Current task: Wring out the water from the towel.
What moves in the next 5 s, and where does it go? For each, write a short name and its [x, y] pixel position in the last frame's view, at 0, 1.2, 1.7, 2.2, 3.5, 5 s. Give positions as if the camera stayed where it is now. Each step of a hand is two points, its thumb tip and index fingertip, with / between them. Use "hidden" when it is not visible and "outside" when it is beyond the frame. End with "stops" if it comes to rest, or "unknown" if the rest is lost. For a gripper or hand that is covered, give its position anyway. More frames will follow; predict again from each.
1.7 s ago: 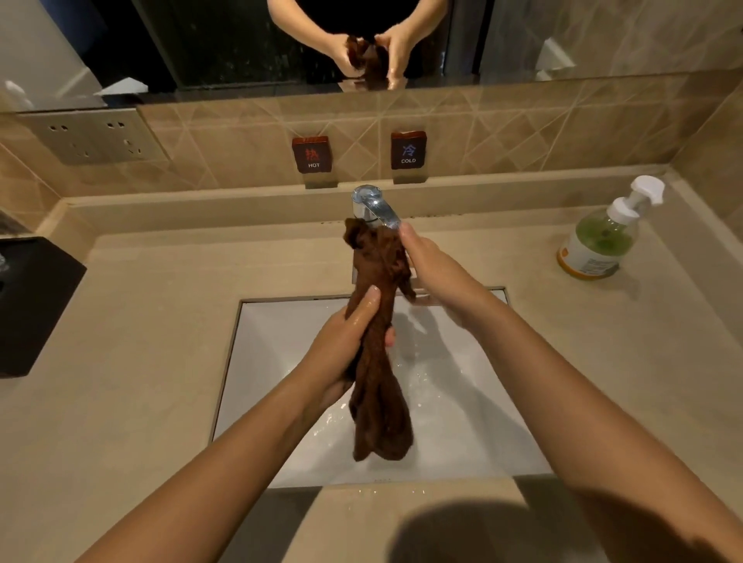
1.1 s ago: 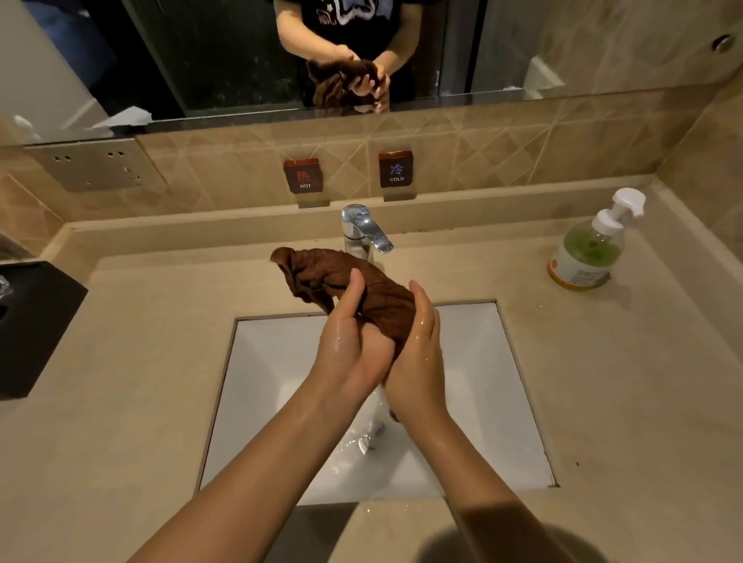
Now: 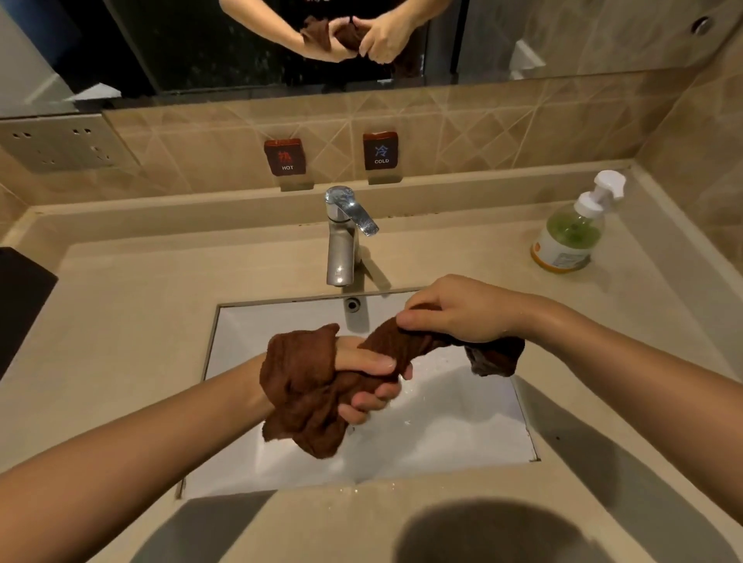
brown towel: [385, 346] [395, 331] [385, 330] [373, 328] [386, 343] [373, 372]
left hand: [401, 365]/[399, 384] [401, 343]/[389, 318] unknown
right hand: [390, 318]/[416, 336] [384, 285]/[393, 346] unknown

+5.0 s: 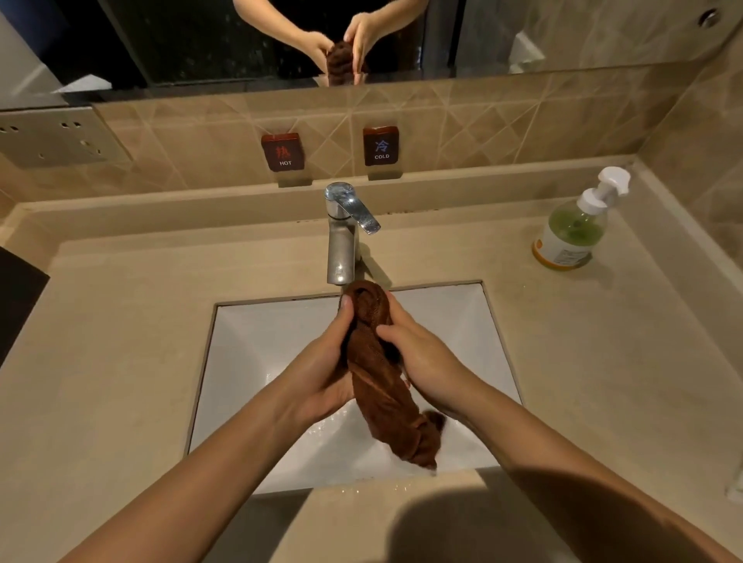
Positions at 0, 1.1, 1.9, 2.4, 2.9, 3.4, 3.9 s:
brown towel: [376, 374] [381, 427] [382, 411] [382, 400] [382, 420] [372, 422] [379, 402]
left hand: [360, 299]/[401, 311] [433, 390]/[418, 402] unknown
right hand: [375, 323]/[358, 287] [377, 289]/[403, 326] [417, 267]/[378, 274] [376, 260]/[402, 296] [375, 291]/[381, 323] [385, 294]/[380, 321] [385, 262]/[389, 302]

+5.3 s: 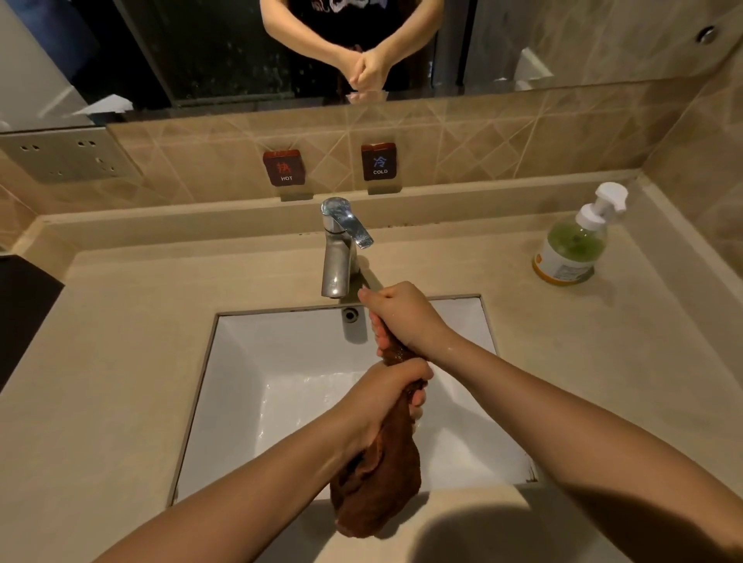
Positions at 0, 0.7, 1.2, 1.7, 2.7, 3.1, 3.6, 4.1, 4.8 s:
brown towel: [395, 424] [392, 388] [376, 328] [368, 285] [357, 316] [371, 294] [394, 294] [384, 299] [410, 309]
left hand: [431, 379]/[418, 389] [403, 346]/[410, 353] [400, 275]/[389, 287] [401, 262]/[395, 267] [377, 277]/[359, 294] [371, 244]/[370, 266] [404, 251]/[427, 256] [379, 255]/[381, 279] [400, 258]/[401, 270]
right hand: [361, 290]/[375, 326] [364, 282]/[371, 299] [394, 350]/[402, 318] [420, 282]/[395, 299] [381, 292]/[370, 321] [362, 333]/[387, 268] [425, 273]/[403, 324] [414, 358]/[399, 306] [479, 221]/[460, 223]

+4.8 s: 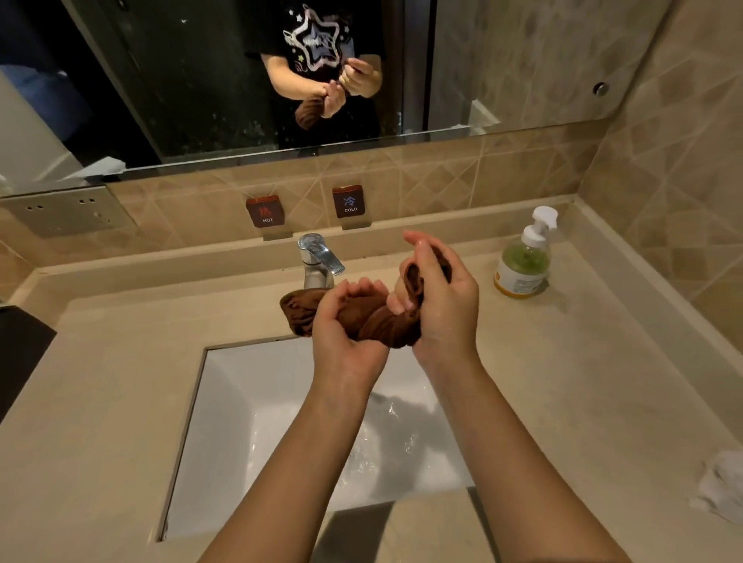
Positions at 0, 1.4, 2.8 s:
brown towel: [369, 317] [363, 389] [546, 213]
left hand: [361, 277]/[360, 285] [365, 351]/[351, 370] [453, 161]/[464, 157]
right hand: [417, 240]/[401, 243] [396, 333]/[394, 355] [594, 196]/[581, 208]

